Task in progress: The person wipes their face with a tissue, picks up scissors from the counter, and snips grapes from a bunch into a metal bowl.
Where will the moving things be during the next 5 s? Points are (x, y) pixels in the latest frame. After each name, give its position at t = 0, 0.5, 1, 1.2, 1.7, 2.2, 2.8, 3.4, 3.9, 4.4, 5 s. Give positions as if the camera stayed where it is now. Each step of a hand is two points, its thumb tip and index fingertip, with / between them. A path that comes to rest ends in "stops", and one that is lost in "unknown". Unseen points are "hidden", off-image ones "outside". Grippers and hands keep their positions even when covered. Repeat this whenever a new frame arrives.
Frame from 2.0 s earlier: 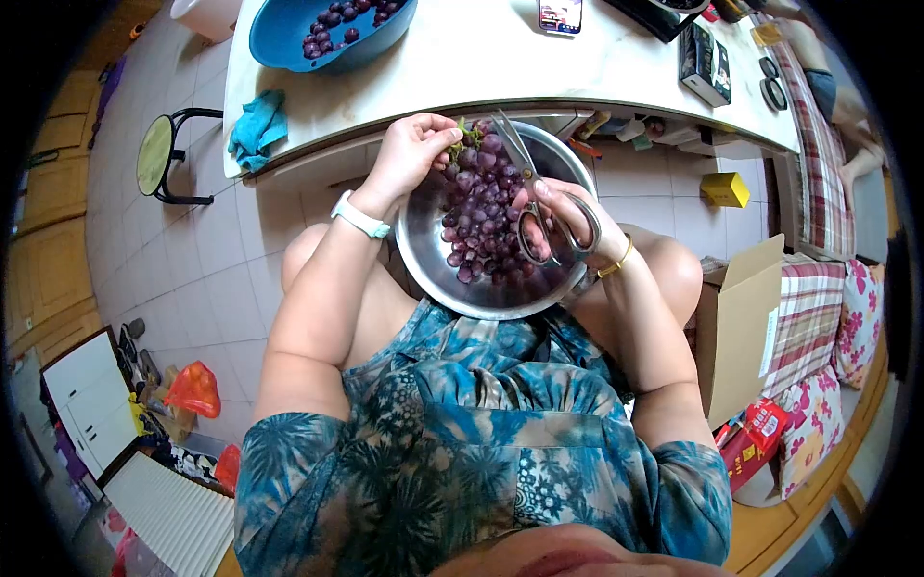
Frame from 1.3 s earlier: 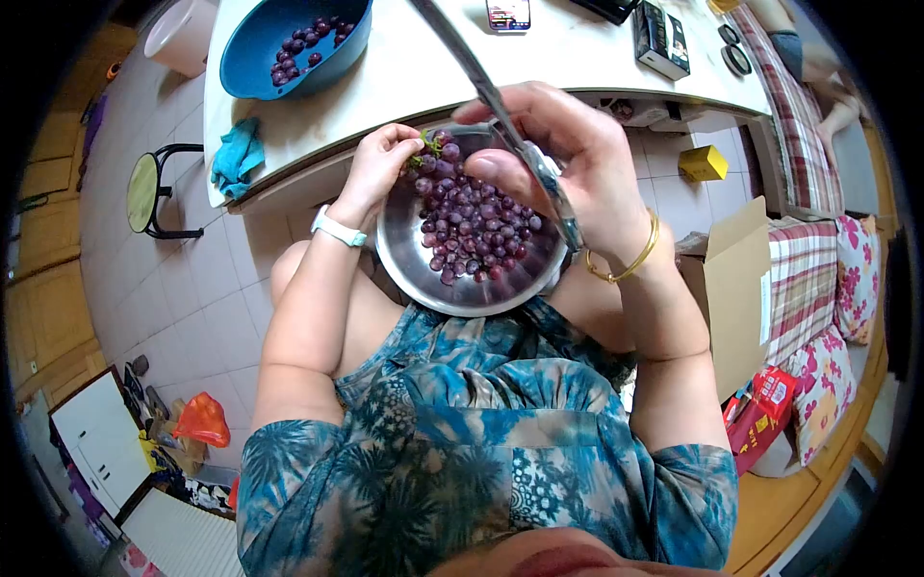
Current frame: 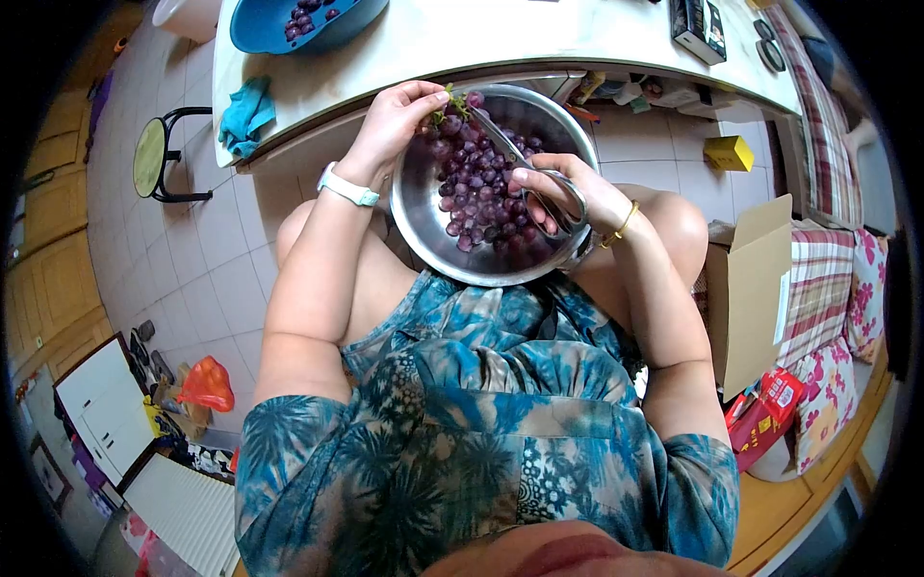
bunch of purple grapes on green stem: (455, 124) (461, 121) (465, 125) (466, 125) (469, 125) (470, 132) (472, 139) (476, 136) (475, 136) (456, 118) (459, 119)
left hand: (449, 96)/(452, 95) (456, 97)/(454, 95) (464, 102)/(460, 98) (464, 102)/(460, 99) (466, 104)/(462, 101) (468, 110)/(463, 107) (470, 118)/(466, 116) (471, 119)/(471, 113) (470, 116)/(469, 111) (443, 94)/(447, 92) (452, 96)/(456, 94)
right hand: (514, 176)/(521, 197) (507, 166)/(507, 194) (505, 165)/(507, 189) (505, 166)/(508, 191) (506, 168)/(509, 191) (509, 180)/(526, 208) (516, 186)/(530, 216) (512, 185)/(515, 212) (509, 183)/(523, 213) (523, 159)/(519, 186) (515, 156)/(507, 196)

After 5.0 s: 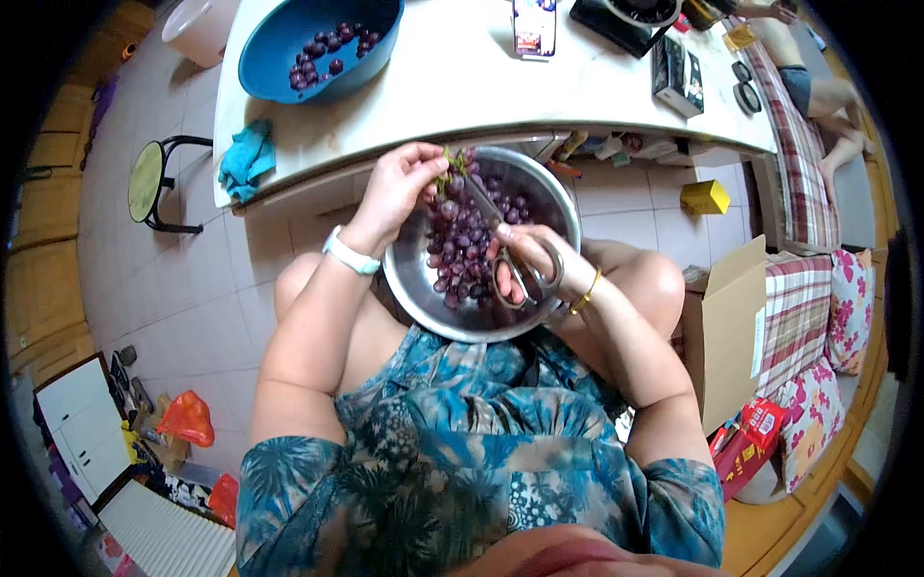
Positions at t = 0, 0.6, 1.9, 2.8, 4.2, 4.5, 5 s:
metal scissors: (508, 238) (506, 235) (513, 232) (513, 230) (525, 222) (520, 205) (524, 211)
left hand: (447, 161)/(450, 158) (458, 179)/(454, 169) (449, 160)/(447, 161) (455, 166)/(452, 166) (446, 168)/(445, 167) (445, 167)/(443, 165) (449, 174)/(446, 172)
right hand: (503, 223)/(495, 259) (501, 224)/(493, 253) (505, 248)/(527, 226) (504, 250)/(525, 226) (546, 245)/(541, 218) (537, 224)/(535, 197) (535, 231)/(536, 202)

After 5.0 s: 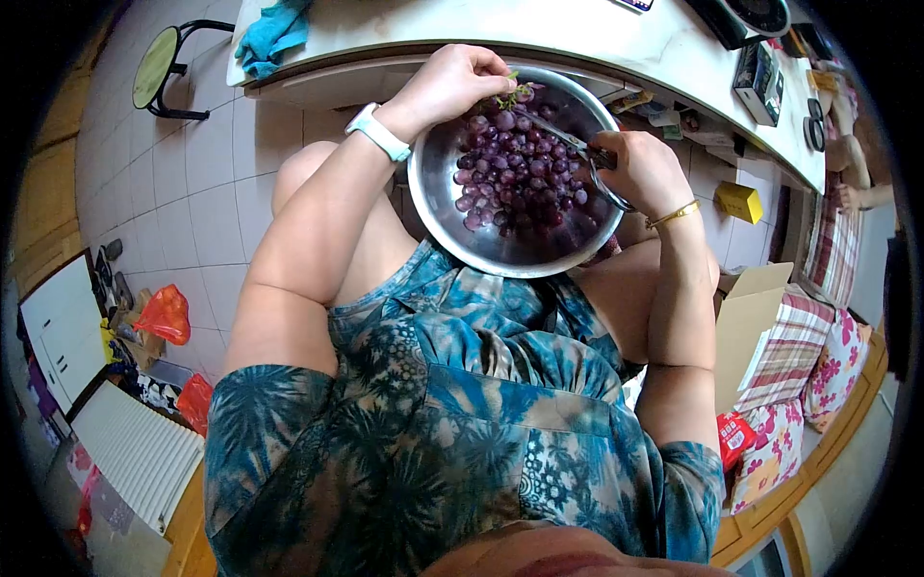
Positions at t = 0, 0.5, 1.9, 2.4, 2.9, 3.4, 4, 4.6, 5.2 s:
metal scissors: (585, 149) (585, 154) (581, 164) (602, 157) (584, 155) (582, 156) (588, 160) (608, 161) (605, 160)
bunch of purple grapes on green stem: (501, 111) (506, 113) (504, 113) (500, 99) (500, 94) (503, 96) (499, 97) (510, 96) (513, 95)
left hand: (513, 86)/(509, 84) (517, 90)/(515, 87) (520, 90)/(516, 86) (511, 71)/(508, 71) (511, 65)/(508, 66) (517, 69)/(512, 69) (516, 71)/(512, 72) (515, 69)/(519, 69) (518, 73)/(524, 73)
right hand: (592, 173)/(599, 144) (590, 177)/(595, 150) (581, 183)/(595, 160) (584, 174)/(601, 179) (566, 162)/(580, 183) (563, 161)/(576, 181) (567, 169)/(585, 185) (591, 173)/(603, 186) (586, 171)/(600, 187)

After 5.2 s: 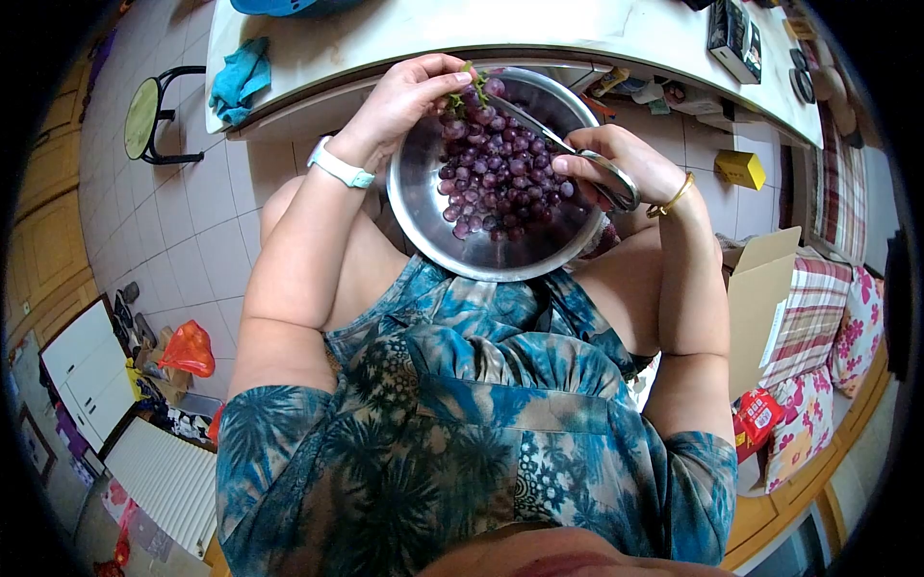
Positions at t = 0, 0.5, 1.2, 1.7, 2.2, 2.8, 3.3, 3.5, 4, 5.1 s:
metal scissors: (572, 150) (573, 151) (572, 153) (580, 152) (565, 130) (563, 132) (565, 133) (566, 138) (587, 136) (554, 150)
left hand: (469, 78)/(477, 76) (471, 81)/(477, 78) (474, 83)/(478, 79) (476, 87)/(479, 85) (458, 69)/(462, 71) (461, 68)/(461, 74) (462, 72)/(465, 73) (464, 73)/(466, 75) (462, 70)/(470, 73) (448, 61)/(468, 61)
right hand: (551, 166)/(574, 178) (551, 166)/(574, 178) (550, 169)/(578, 180) (559, 171)/(586, 180) (572, 159)/(582, 123) (578, 153)/(575, 123) (582, 154)/(573, 125) (584, 155)/(574, 130) (569, 162)/(585, 158) (549, 142)/(548, 184)

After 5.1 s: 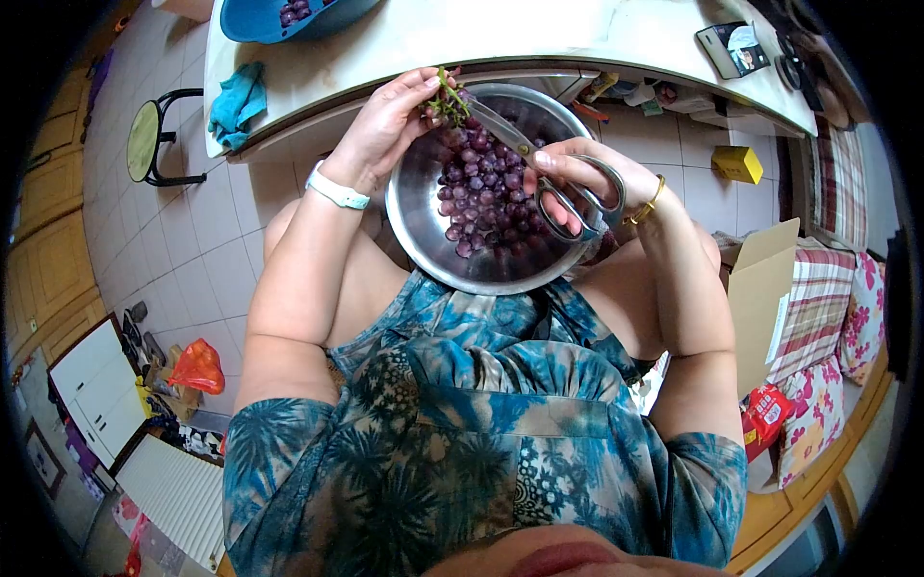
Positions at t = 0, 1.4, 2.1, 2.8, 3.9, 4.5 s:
metal scissors: (540, 162) (548, 180) (543, 102) (532, 90) (525, 45) (575, 64)
bunch of purple grapes on green stem: (449, 111) (455, 142) (473, 116) (485, 86) (487, 73) (472, 80)
left hand: (435, 80)/(454, 79) (464, 117)/(469, 123) (481, 102)/(477, 91) (492, 70)/(490, 54) (490, 80)/(487, 58) (472, 76)/(469, 73)
right hand: (534, 154)/(537, 196) (537, 178)/(553, 212) (505, 125)/(524, 92) (494, 109)/(511, 72) (497, 76)/(503, 47) (544, 69)/(544, 72)

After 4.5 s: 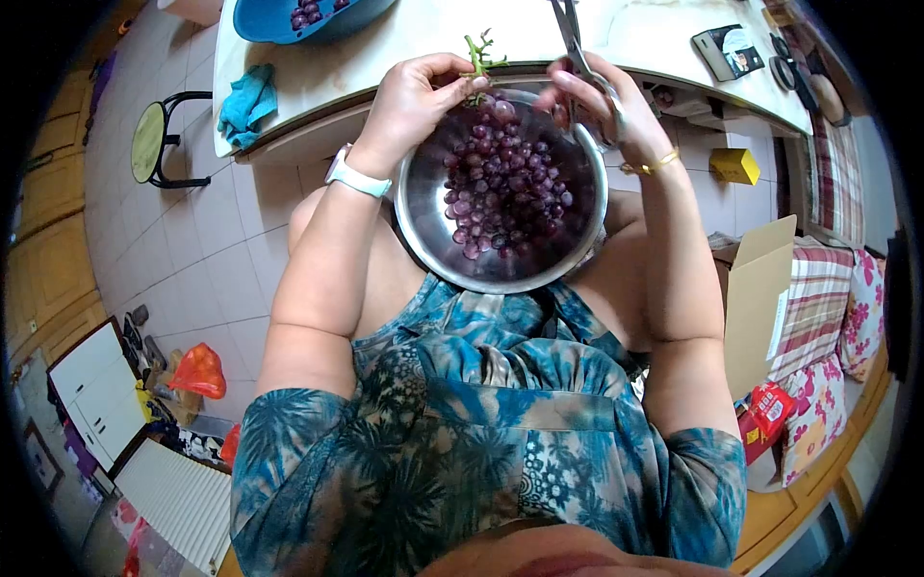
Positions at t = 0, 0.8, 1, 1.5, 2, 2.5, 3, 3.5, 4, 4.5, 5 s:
metal scissors: (582, 69) (555, 127) (551, 128) (551, 130) (550, 131) (562, 137) (534, 166) (521, 166) (520, 166) (520, 170) (529, 188)
bunch of purple grapes on green stem: (484, 84) (462, 110) (464, 111) (468, 115) (471, 116) (472, 112) (459, 101) (459, 103) (464, 104) (470, 107) (479, 122)
left hand: (484, 80)/(480, 77) (472, 99)/(457, 96) (475, 105)/(458, 99) (477, 108)/(462, 103) (480, 111)/(464, 105) (473, 103)/(462, 98) (464, 89)/(461, 87) (461, 90)/(459, 85) (465, 95)/(462, 91) (469, 96)/(468, 94) (479, 115)/(475, 113)
right hand: (553, 73)/(552, 77) (588, 145)/(570, 116) (587, 146)/(568, 115) (586, 149)/(566, 120) (586, 148)/(565, 121) (594, 150)/(575, 130) (522, 153)/(524, 189) (510, 153)/(510, 189) (509, 154)/(511, 189) (506, 162)/(512, 193) (518, 180)/(523, 212)

